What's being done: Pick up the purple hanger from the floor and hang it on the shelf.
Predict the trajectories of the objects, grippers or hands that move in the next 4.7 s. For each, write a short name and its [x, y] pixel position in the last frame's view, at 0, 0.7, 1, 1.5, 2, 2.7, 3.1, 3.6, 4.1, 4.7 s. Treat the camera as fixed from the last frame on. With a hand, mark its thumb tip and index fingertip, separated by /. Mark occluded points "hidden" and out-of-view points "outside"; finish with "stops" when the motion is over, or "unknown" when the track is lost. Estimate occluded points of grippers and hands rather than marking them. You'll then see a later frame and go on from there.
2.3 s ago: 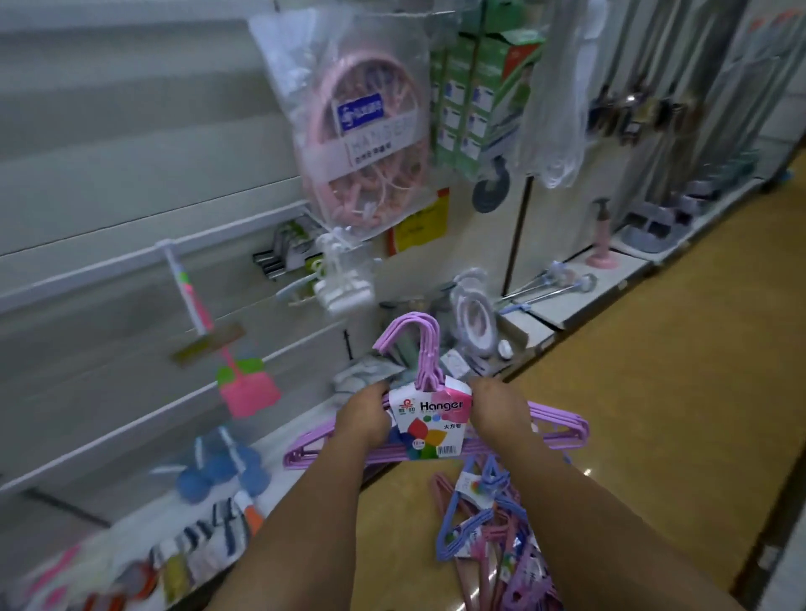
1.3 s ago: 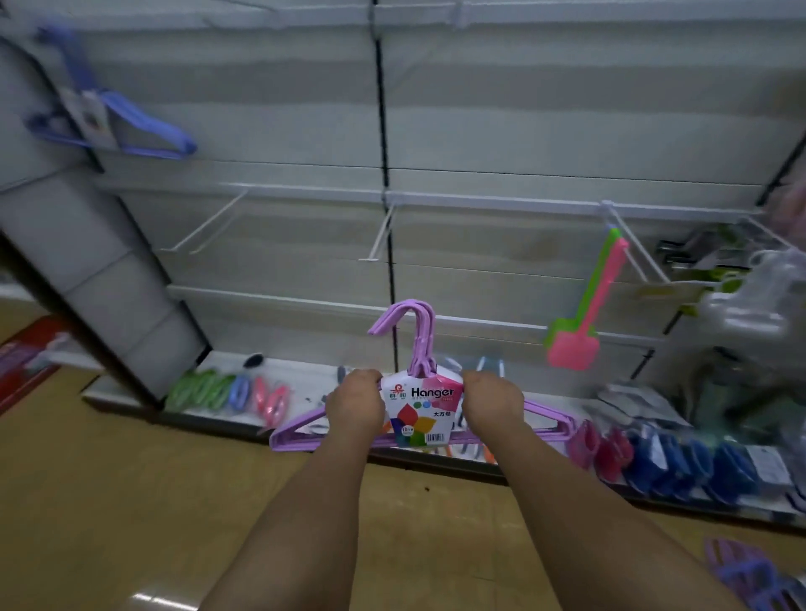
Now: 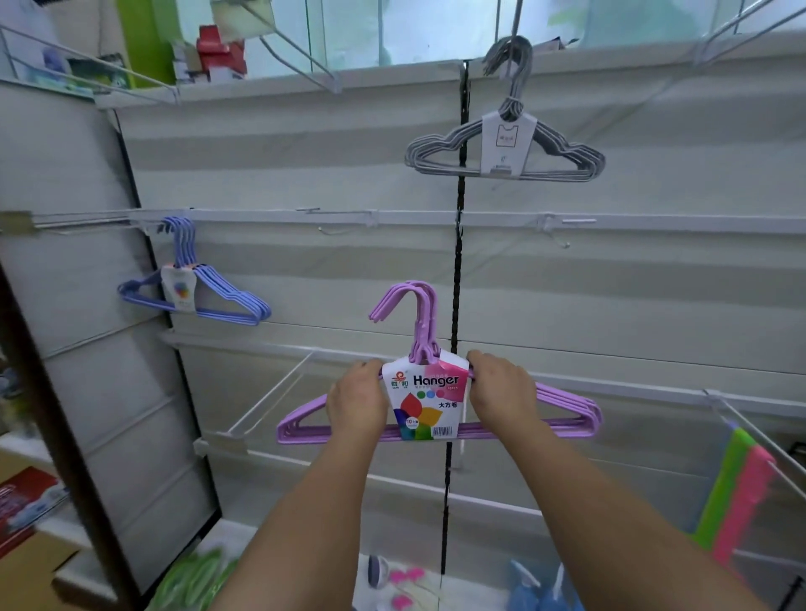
bundle of purple hangers: [427, 399] [356, 313] [357, 300] [343, 294] [337, 305] [352, 292] [364, 287] [366, 287] [357, 286] [346, 290]
left hand: [375, 374]/[383, 368] [324, 284]/[341, 280] [332, 269]/[345, 259] [319, 265]/[325, 253] [317, 286]/[324, 282] [340, 273]/[342, 272] [350, 270]/[354, 278] [350, 273]/[348, 266] [347, 299]/[339, 281] [342, 373]/[344, 363]
right hand: [482, 370]/[473, 371] [412, 304]/[406, 306] [415, 295]/[409, 295] [396, 289]/[391, 288] [371, 301]/[377, 283] [380, 277]/[387, 274] [386, 272]/[400, 265] [385, 278]/[400, 268] [385, 306]/[404, 286] [379, 391]/[406, 381]

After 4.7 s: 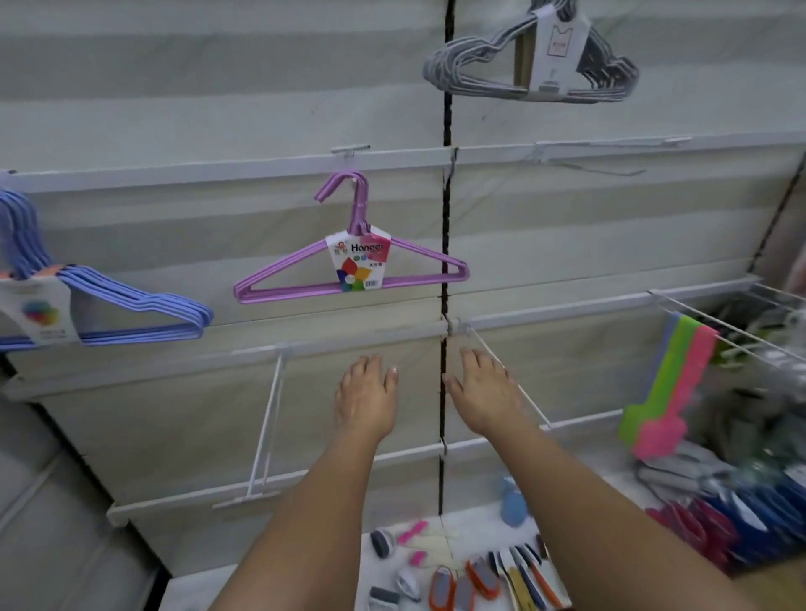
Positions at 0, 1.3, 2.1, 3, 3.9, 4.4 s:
left hand: [389, 365]/[374, 352] outside outside outside outside outside
right hand: [447, 372]/[463, 352] outside outside outside outside outside

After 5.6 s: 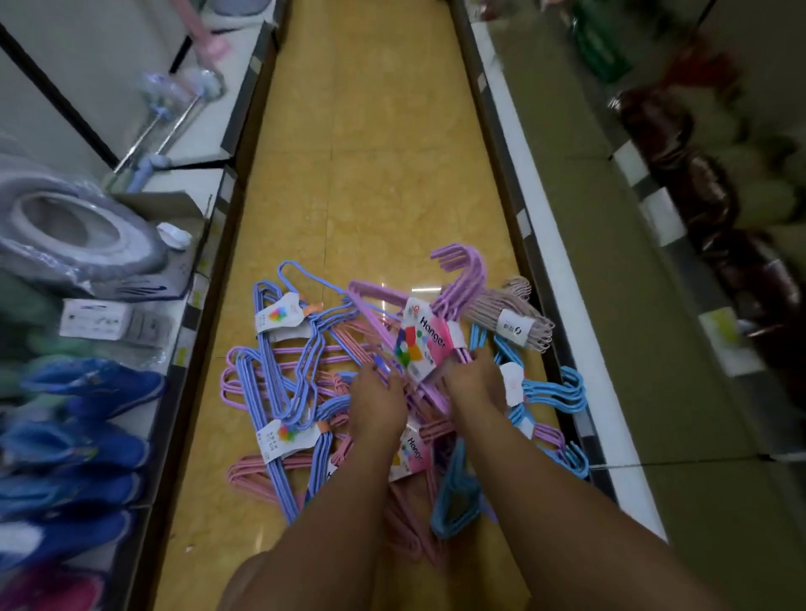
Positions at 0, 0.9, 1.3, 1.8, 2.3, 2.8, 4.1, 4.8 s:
bundle of purple hangers: [422, 343] [65, 173] outside hidden hidden hidden hidden hidden
left hand: [392, 366]/[379, 364] outside unknown
right hand: [461, 355]/[461, 354] outside/[246, 3] unknown

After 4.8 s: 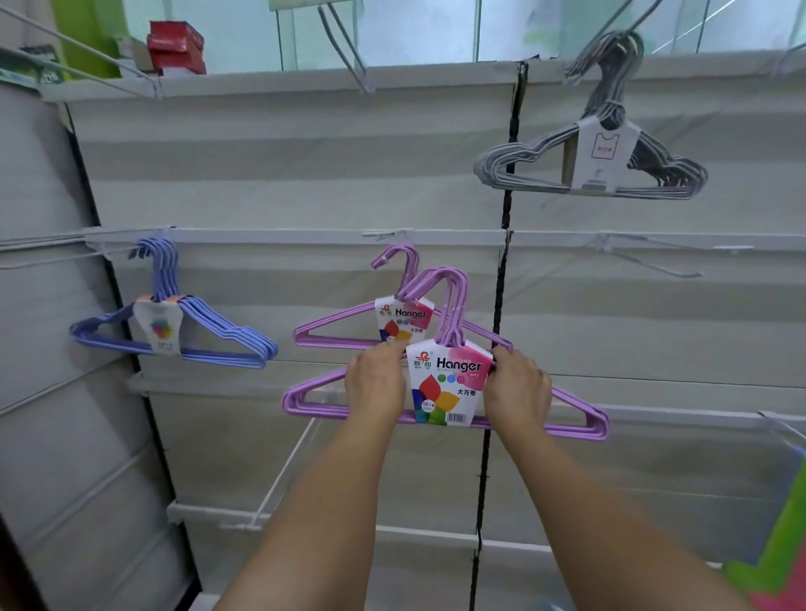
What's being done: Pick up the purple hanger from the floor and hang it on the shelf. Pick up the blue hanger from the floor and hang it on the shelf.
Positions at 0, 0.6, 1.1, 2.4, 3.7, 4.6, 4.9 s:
bundle of purple hangers: [446, 383] [426, 327] [407, 334] [405, 333] [399, 339] hidden hidden
left hand: [404, 350]/[408, 342] [390, 299]/[389, 291] [374, 310]/[373, 293] [387, 309]/[372, 294] [500, 477]/[498, 454] unknown
right hand: [500, 361]/[494, 359] [477, 311]/[470, 309] [451, 322]/[449, 309] [422, 312]/[438, 305] [583, 522]/[605, 515] unknown

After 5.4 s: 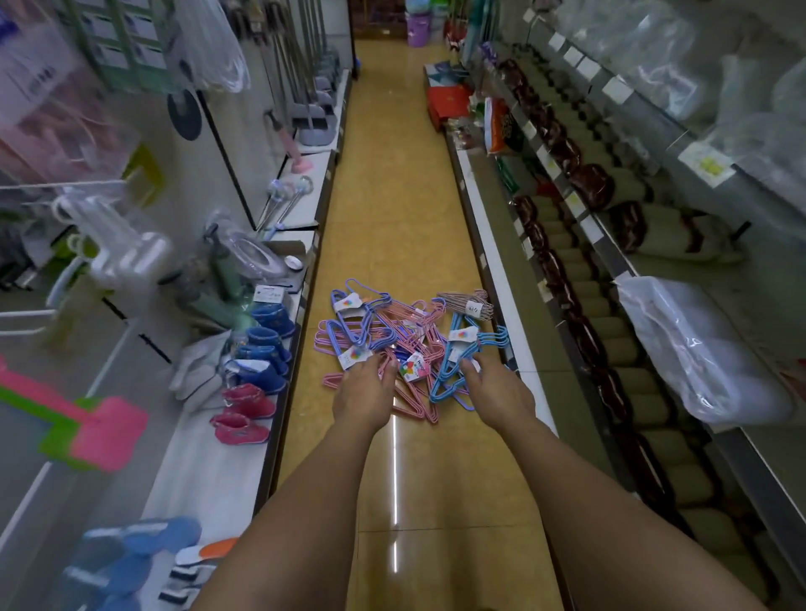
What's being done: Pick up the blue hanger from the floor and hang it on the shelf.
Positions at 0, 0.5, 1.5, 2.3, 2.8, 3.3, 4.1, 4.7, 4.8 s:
bundle of periwinkle blue hangers: [354, 314] [354, 314] [354, 314] [354, 314] [353, 317] [351, 317] [361, 270] [369, 220] [371, 215]
left hand: [391, 357]/[378, 351] [384, 282]/[371, 287] [340, 270]/[336, 277] [350, 331]/[346, 333] [354, 334]/[349, 338] [349, 338]/[346, 343] [361, 303]/[360, 309] [343, 202]/[336, 181] [346, 191]/[339, 159]
right hand: [464, 355]/[471, 355] [443, 266]/[450, 273] [375, 248]/[385, 252] [366, 319]/[373, 324] [357, 332]/[366, 338] [352, 327]/[356, 333] [366, 286]/[373, 292] [396, 231]/[404, 226] [397, 222]/[402, 214]

